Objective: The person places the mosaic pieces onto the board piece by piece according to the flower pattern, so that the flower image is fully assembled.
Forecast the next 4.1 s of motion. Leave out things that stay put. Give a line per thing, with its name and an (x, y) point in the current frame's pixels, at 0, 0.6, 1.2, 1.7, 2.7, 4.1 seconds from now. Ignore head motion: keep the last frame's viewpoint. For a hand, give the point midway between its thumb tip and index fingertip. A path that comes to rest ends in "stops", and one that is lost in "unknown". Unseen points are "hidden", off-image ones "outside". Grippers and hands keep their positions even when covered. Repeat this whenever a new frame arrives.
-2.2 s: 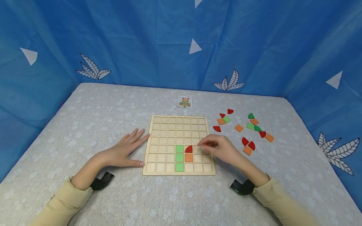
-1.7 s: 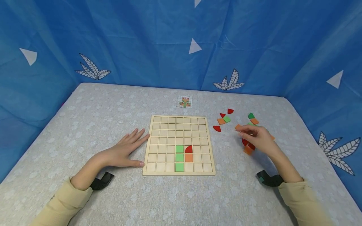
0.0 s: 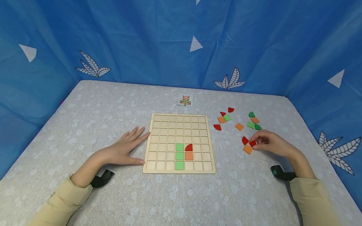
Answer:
red quarter-circle piece: (253, 143) (254, 145) (244, 137) (222, 138) (198, 154) (197, 156)
right hand: (253, 145) (255, 145) (248, 135) (225, 137) (200, 152) (203, 152)

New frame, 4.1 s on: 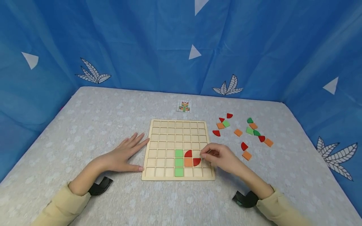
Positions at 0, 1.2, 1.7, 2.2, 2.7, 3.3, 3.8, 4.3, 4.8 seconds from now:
light green square piece: (249, 131) (249, 131) (249, 131) (250, 130) (248, 131) (217, 137) (197, 150) (197, 153) (196, 153)
right hand: (202, 157) (262, 131) (254, 130) (253, 131) (252, 128) (220, 135) (199, 149) (198, 151) (197, 152)

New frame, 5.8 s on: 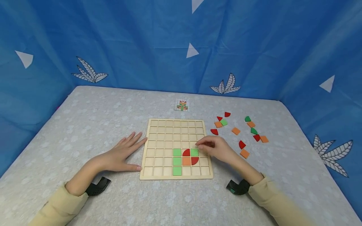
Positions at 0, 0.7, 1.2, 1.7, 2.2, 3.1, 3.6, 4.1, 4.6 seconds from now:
red quarter-circle piece: (242, 144) (242, 144) (241, 145) (243, 145) (244, 145) (234, 141) (209, 136) (183, 141) (175, 146)
right hand: (198, 147) (242, 138) (242, 145) (243, 146) (245, 147) (237, 139) (211, 135) (185, 138) (175, 146)

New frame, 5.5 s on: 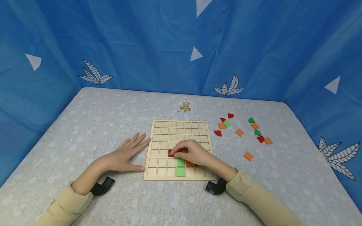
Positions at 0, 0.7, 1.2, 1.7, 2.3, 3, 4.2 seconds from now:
right hand: (171, 157) (171, 156) (172, 153) (202, 131) (244, 138) (249, 157) (246, 153)

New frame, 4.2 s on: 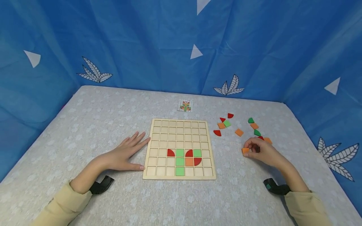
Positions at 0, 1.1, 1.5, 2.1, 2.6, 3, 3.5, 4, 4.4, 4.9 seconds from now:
orange square piece: (245, 151) (220, 138) (203, 139) (178, 153) (173, 155) (171, 159) stops
right hand: (246, 153) (224, 138) (205, 138) (179, 151) (173, 154) (172, 158) (171, 160) (171, 159) (171, 158) (176, 150)

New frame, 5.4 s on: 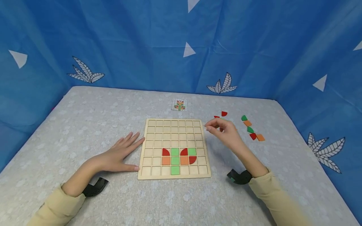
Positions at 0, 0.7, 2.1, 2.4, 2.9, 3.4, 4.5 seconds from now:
dark green quarter-circle piece: (250, 130) (250, 130) (250, 128) (250, 128) (248, 129) (246, 129) (196, 133)
right hand: (206, 127) (255, 121) (251, 129) (251, 128) (251, 128) (250, 128) (198, 134)

